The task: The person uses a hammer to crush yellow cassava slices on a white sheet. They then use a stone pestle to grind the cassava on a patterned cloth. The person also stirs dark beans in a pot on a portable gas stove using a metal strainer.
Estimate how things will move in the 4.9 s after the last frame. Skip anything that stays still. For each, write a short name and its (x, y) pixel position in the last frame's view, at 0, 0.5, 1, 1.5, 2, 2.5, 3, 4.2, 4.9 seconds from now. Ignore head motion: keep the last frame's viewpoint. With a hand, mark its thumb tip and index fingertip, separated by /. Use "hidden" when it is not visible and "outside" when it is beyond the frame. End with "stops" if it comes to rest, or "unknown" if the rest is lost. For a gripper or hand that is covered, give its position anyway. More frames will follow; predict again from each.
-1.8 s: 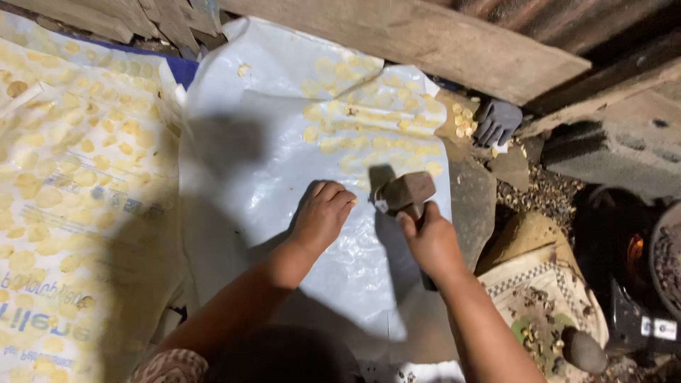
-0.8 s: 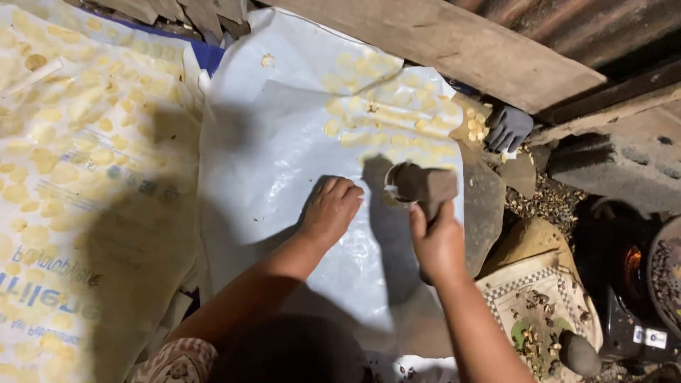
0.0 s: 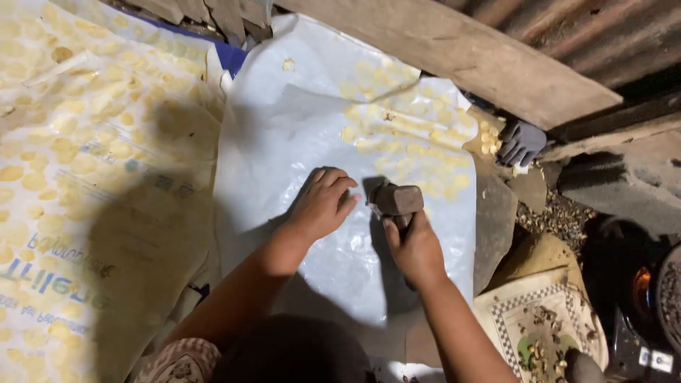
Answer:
hammer with a square metal head: (400, 213) (394, 210) (398, 187) (447, 163) (395, 167) (431, 139) (383, 148) (365, 193) (398, 138)
left hand: (355, 198)/(353, 188) (353, 185)/(352, 175) (349, 190)/(349, 185) (356, 187)/(359, 177) (338, 181)/(337, 172) (353, 168)/(345, 163) (327, 186)/(330, 176) (315, 186)/(315, 177) (327, 172)/(325, 167)
right hand: (387, 221)/(407, 215) (383, 216)/(402, 219) (385, 193)/(407, 193) (430, 170)/(449, 170) (382, 174)/(405, 174) (413, 146)/(428, 127) (368, 159)/(393, 153) (358, 206)/(380, 197) (386, 150)/(401, 155)

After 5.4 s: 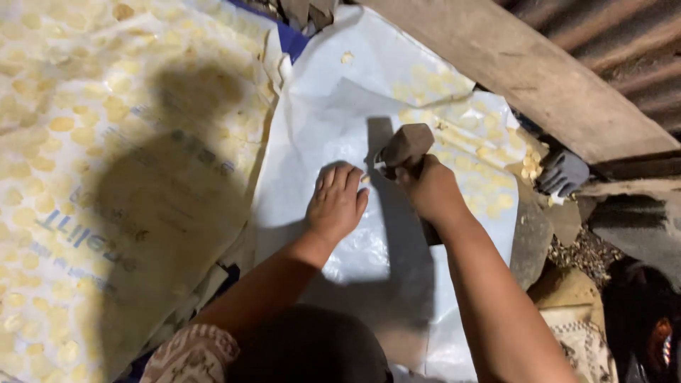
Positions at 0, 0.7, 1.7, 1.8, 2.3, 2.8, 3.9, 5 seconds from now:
hammer with a square metal head: (410, 162) (434, 287) (424, 224) (427, 225) (457, 210) (403, 210) (394, 188) (384, 216)
left hand: (368, 192)/(362, 170) (384, 185)/(387, 175) (379, 211)/(380, 196) (375, 209)/(376, 201) (384, 209)/(381, 201) (358, 210)/(361, 197) (349, 198)/(352, 193) (331, 198)/(341, 178)
right hand: (404, 174)/(419, 169) (425, 298)/(446, 297) (413, 238)/(436, 238) (419, 238)/(437, 236) (446, 217)/(456, 226) (394, 224)/(418, 219) (385, 203)/(408, 198) (377, 231)/(396, 227)

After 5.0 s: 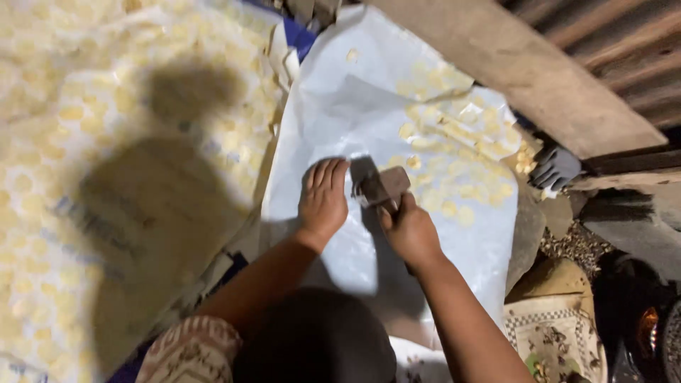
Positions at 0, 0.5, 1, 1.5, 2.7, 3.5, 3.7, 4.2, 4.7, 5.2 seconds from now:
hammer with a square metal head: (387, 199) (469, 265) (465, 266) (465, 266) (465, 266) (465, 266) (465, 266) (483, 273) (518, 225) (504, 223)
left hand: (338, 180)/(348, 160) (357, 180)/(353, 145) (351, 212)/(354, 178) (497, 303)/(484, 260) (533, 382)/(526, 374) (587, 348)/(571, 341) (521, 226)/(535, 225) (467, 199)/(479, 189) (486, 198)/(504, 176) (450, 167)/(455, 143)
right hand: (381, 212)/(400, 209) (463, 275)/(477, 281) (559, 338)/(550, 322) outside outside outside outside/(579, 363) (479, 274)/(488, 287) (514, 226)/(521, 235) (502, 226)/(518, 233)

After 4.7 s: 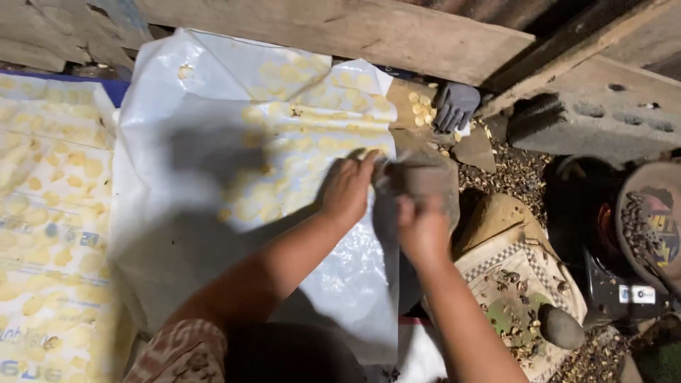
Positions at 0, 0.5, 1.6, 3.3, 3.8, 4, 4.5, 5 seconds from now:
hammer with a square metal head: (415, 194) (403, 196) (371, 242) stops
left hand: (366, 182)/(372, 152) (312, 167)/(301, 142) (267, 323)/(291, 264) unknown
right hand: (403, 200)/(420, 204) (394, 204)/(418, 202) (536, 320)/(544, 301) outside outside outside outside outside

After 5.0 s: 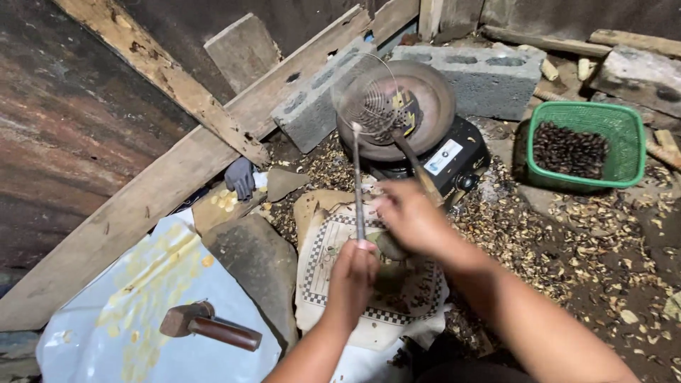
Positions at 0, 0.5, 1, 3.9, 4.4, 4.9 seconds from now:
perforated spatula with a wooden handle: (402, 144) (420, 120) (411, 112) (600, 178) (603, 185) (608, 186)
wire strainer with a metal handle: (356, 149) (320, 152) (365, 161) (370, 163) stops
left hand: (363, 245)/(375, 253) (323, 213)/(337, 222) (345, 205)/(362, 215) unknown
right hand: (379, 201)/(390, 183) (437, 168)/(438, 157) (437, 167)/(440, 158) (618, 197)/(611, 207) (627, 221)/(613, 230) (637, 241)/(633, 236)

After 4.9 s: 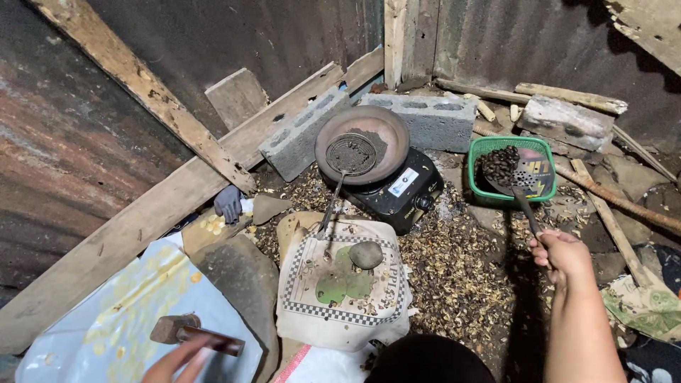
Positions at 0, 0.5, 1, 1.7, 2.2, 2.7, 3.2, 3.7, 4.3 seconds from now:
perforated spatula with a wooden handle: (519, 195) (516, 182) (426, 144) (373, 158) (370, 156) (447, 137) (493, 166) (477, 171) (477, 171)
wire strainer with a metal handle: (340, 183) (337, 182) (330, 164) (324, 151) (321, 149) (332, 159) (346, 171) (363, 169) (349, 167)
left hand: (204, 358)/(206, 342) (320, 208)/(331, 215) (313, 200)/(326, 204) (296, 186)/(312, 193) (288, 183)/(304, 192) (310, 192)/(324, 200) (342, 235)/(347, 225) (303, 268)/(309, 260) (290, 290)/(279, 284)
right hand: (545, 236)/(542, 232) (553, 230)/(548, 228) (455, 180)/(450, 180) (395, 182)/(398, 177) (389, 182)/(391, 176) (446, 187)/(451, 181) (451, 199)/(452, 189) (395, 207)/(392, 198) (375, 190)/(369, 202)

